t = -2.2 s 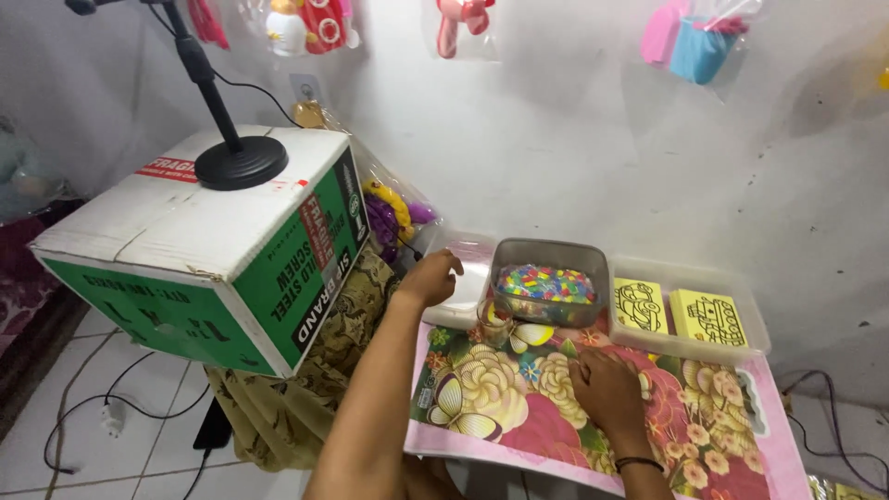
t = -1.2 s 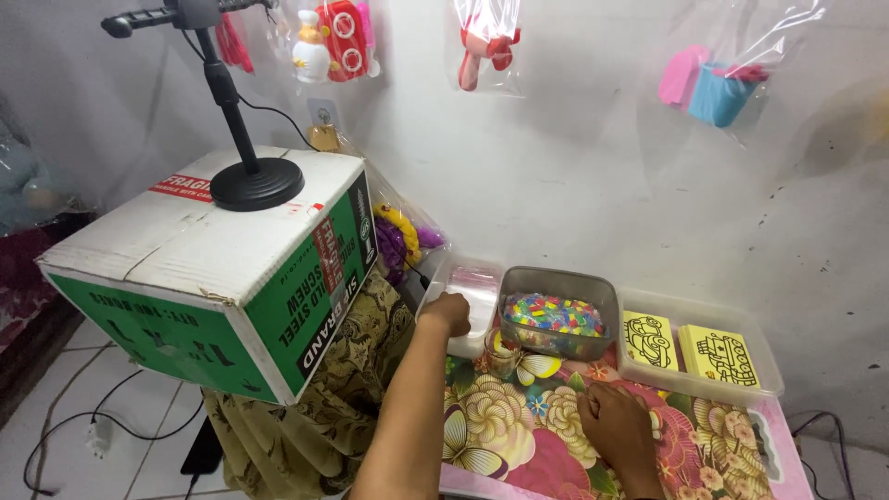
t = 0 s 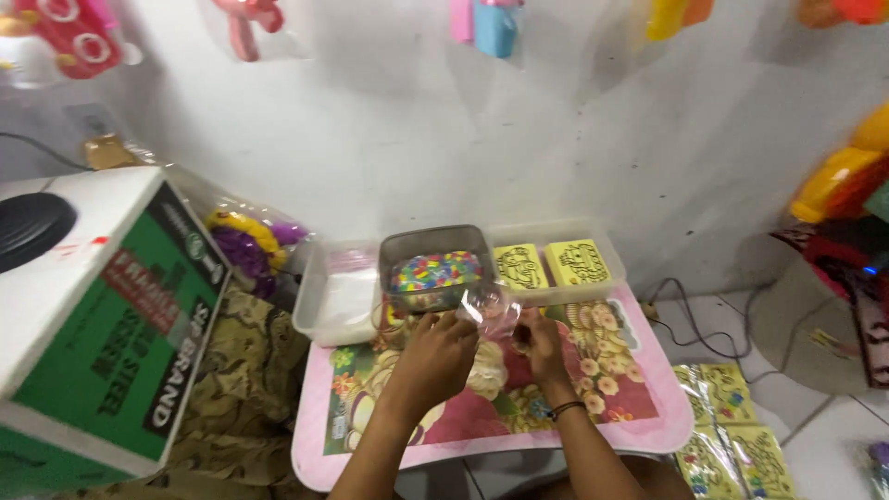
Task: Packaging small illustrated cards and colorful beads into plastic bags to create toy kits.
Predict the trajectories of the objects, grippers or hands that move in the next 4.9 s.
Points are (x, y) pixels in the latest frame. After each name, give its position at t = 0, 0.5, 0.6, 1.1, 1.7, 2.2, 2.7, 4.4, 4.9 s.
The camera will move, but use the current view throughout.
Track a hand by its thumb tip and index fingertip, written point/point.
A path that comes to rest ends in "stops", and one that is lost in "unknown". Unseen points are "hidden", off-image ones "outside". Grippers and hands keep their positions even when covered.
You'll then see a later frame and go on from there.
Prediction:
clear plastic bag: (488, 311) (481, 328) (479, 326) (476, 322) (473, 332) (472, 332) (476, 337) (492, 327) (486, 322)
left hand: (470, 352)/(475, 341) (475, 348)/(471, 315) (470, 349)/(461, 309) (463, 345)/(456, 325) (438, 330)/(443, 337) (432, 326)/(441, 334) (433, 328)/(445, 352) unknown
right hand: (534, 304)/(518, 334) (500, 327)/(496, 319) (501, 326)/(497, 318) (511, 311)/(507, 307) (519, 310)/(510, 307) (514, 319)/(500, 304) (506, 326)/(484, 328) (513, 312)/(496, 316) (514, 310)/(494, 315)

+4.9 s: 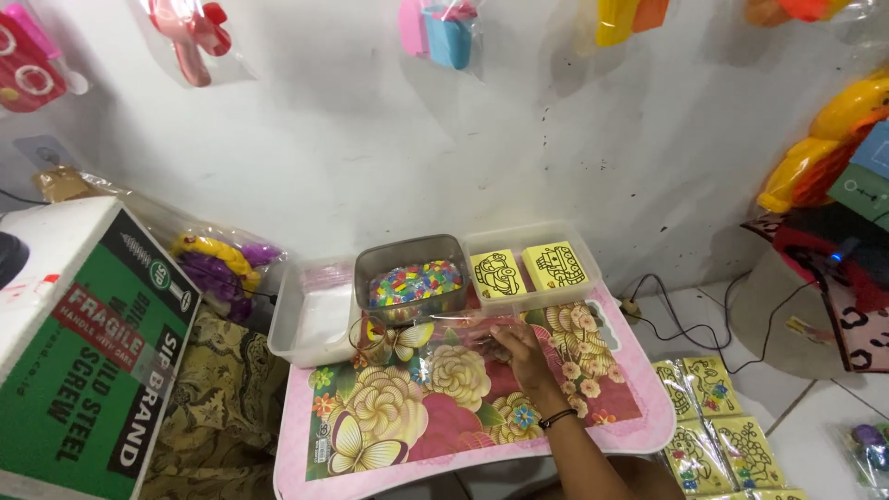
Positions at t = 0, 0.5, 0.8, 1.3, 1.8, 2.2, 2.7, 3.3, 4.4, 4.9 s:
right hand: (495, 327)/(477, 333) (498, 325)/(479, 331) (498, 322)/(479, 328) (503, 329)/(481, 323) (498, 333)/(477, 320) (499, 333)/(486, 327) (501, 327)/(500, 322) (505, 322)/(486, 314) (511, 322)/(501, 351) (541, 314)/(515, 305)

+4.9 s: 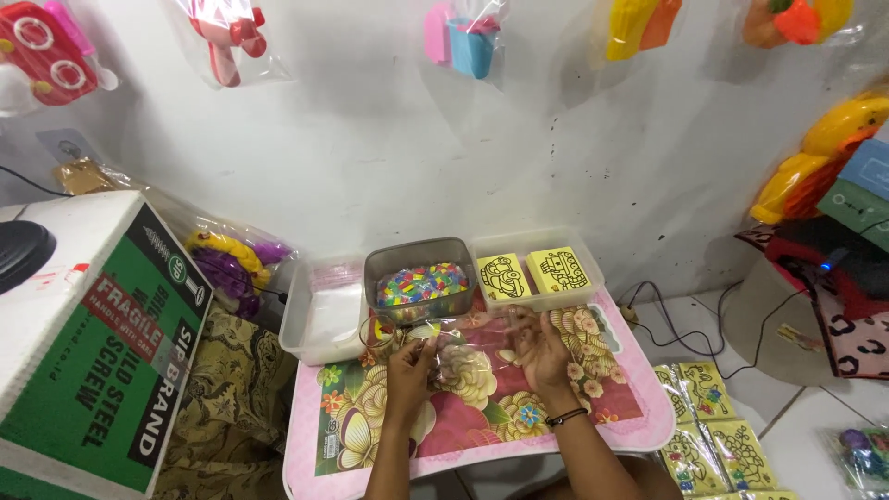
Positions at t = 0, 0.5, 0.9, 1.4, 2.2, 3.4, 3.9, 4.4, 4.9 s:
clear plastic bag: (475, 347) (479, 354) (476, 353) (481, 354) (481, 356) (469, 345) (474, 354) (476, 367) (481, 370)
yellow card with tank drawing: (558, 269) (558, 269) (558, 269) (562, 250) (574, 253) (550, 334) (545, 347) (537, 360) (530, 371)
left hand: (432, 341)/(443, 348) (434, 343)/(445, 347) (430, 338)/(442, 340) (434, 342)/(445, 347) (430, 342)/(440, 348) (427, 343)/(436, 345) (433, 346)/(445, 349) (452, 358)/(464, 361) (451, 357)/(464, 357)
right hand: (545, 314)/(518, 305) (567, 277)/(563, 283) (550, 282)/(553, 272) (548, 285)/(553, 278) (563, 256)/(557, 246) (564, 338)/(596, 306) (561, 349)/(578, 308) (546, 346)/(550, 312) (516, 365)/(531, 315)

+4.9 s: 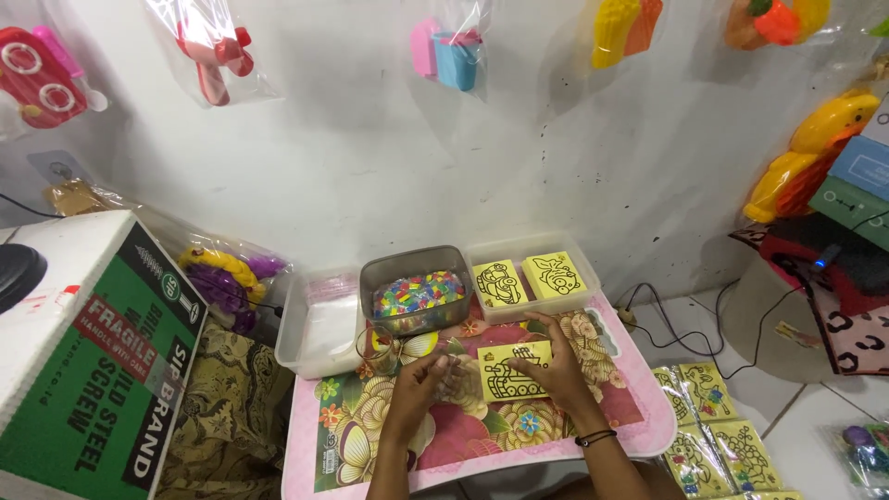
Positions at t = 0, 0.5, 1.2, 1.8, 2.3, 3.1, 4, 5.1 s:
clear plastic bag: (475, 374) (476, 370) (479, 360) (485, 359) (488, 364) (486, 359) (477, 359) (467, 349)
yellow card with tank drawing: (515, 371) (508, 363) (509, 359) (491, 360) (484, 365) (472, 360) (461, 363) (453, 353)
left hand: (444, 361)/(458, 361) (443, 359)/(457, 364) (452, 372)/(452, 343) (454, 371)/(436, 327) (458, 371)/(460, 364) (451, 366)/(453, 359) (446, 368)/(448, 358) (436, 357)/(439, 341)
right hand: (510, 368)/(524, 317) (522, 353)/(538, 309) (528, 345)/(545, 313) (526, 351)/(532, 315) (524, 355)/(524, 321) (517, 361)/(521, 320) (522, 350)/(527, 317) (452, 273)/(433, 260)

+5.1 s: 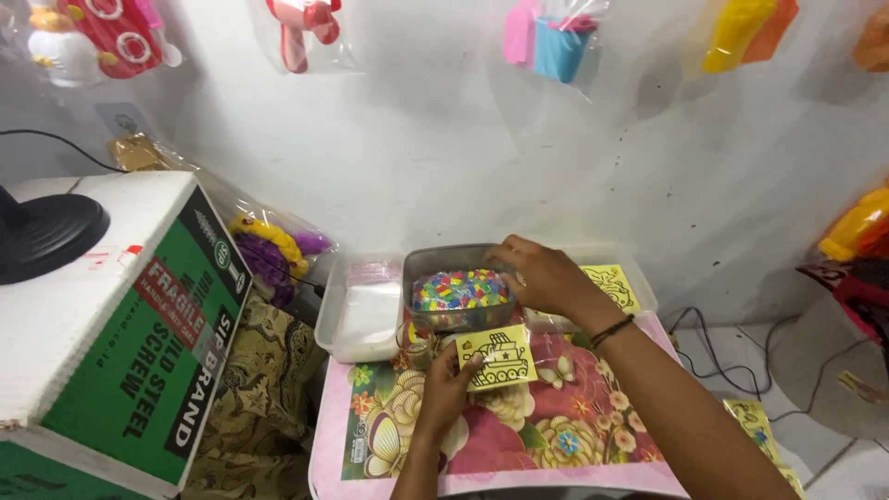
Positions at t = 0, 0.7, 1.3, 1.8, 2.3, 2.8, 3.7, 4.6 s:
clear plastic bag: (511, 357) (494, 358) (496, 356) (504, 357) (505, 351) (511, 350) (526, 373) (525, 398)
yellow card with tank drawing: (496, 358) (493, 358) (492, 356) (488, 359) (489, 353) (494, 351) (511, 374) (511, 397)
small packet of colorful beads: hidden hidden hidden (505, 280) (586, 332) (579, 349) (567, 365) (527, 382)
left hand: (478, 360)/(481, 344) (475, 357)/(477, 348) (474, 355)/(477, 349) (473, 357)/(474, 345) (473, 355)/(475, 346) (477, 352)/(480, 345) (496, 373)/(497, 355) (513, 391)/(509, 380)
right hand: (509, 276)/(489, 260) (453, 295)/(444, 293) (449, 287)/(449, 289) (517, 280)/(511, 272) (619, 329)/(590, 322) (573, 360)/(575, 326) (552, 372)/(564, 346) (548, 392)/(541, 386)

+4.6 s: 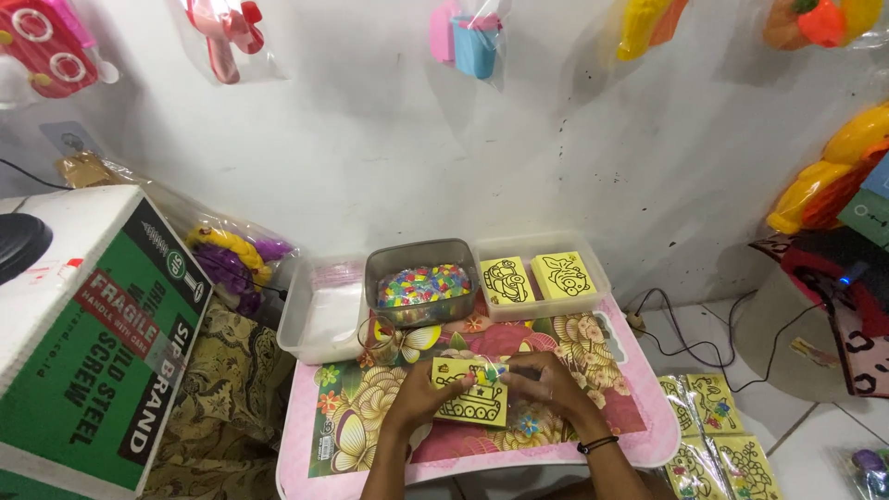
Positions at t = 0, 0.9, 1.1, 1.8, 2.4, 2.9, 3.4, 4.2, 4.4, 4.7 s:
clear plastic bag: (483, 390) (491, 392) (492, 393) (494, 391) (477, 368) (466, 361) (464, 376) (461, 378) (461, 376) (468, 366)
yellow card with tank drawing: (469, 390) (479, 392) (480, 393) (480, 391) (463, 371) (452, 365) (457, 376) (457, 376) (456, 375) (459, 367)
small packet of colorful beads: (485, 375) (485, 374) (484, 375) (473, 374) (451, 353) (440, 350) hidden hidden hidden (449, 349)
left hand: (470, 384)/(468, 374) (469, 387)/(470, 386) (471, 388)/(469, 391) (470, 389)/(471, 390) (450, 368)/(452, 370) (443, 361)/(446, 372) (443, 367)/(445, 365) stops
right hand: (504, 383)/(499, 378) (503, 384)/(501, 381) (500, 386)/(502, 385) (493, 383)/(502, 387) (528, 347)/(517, 359) (558, 321)/(553, 326) (403, 344)/(376, 330) (391, 344)/(387, 342) (386, 341)/(378, 340) (412, 321)/(412, 316)

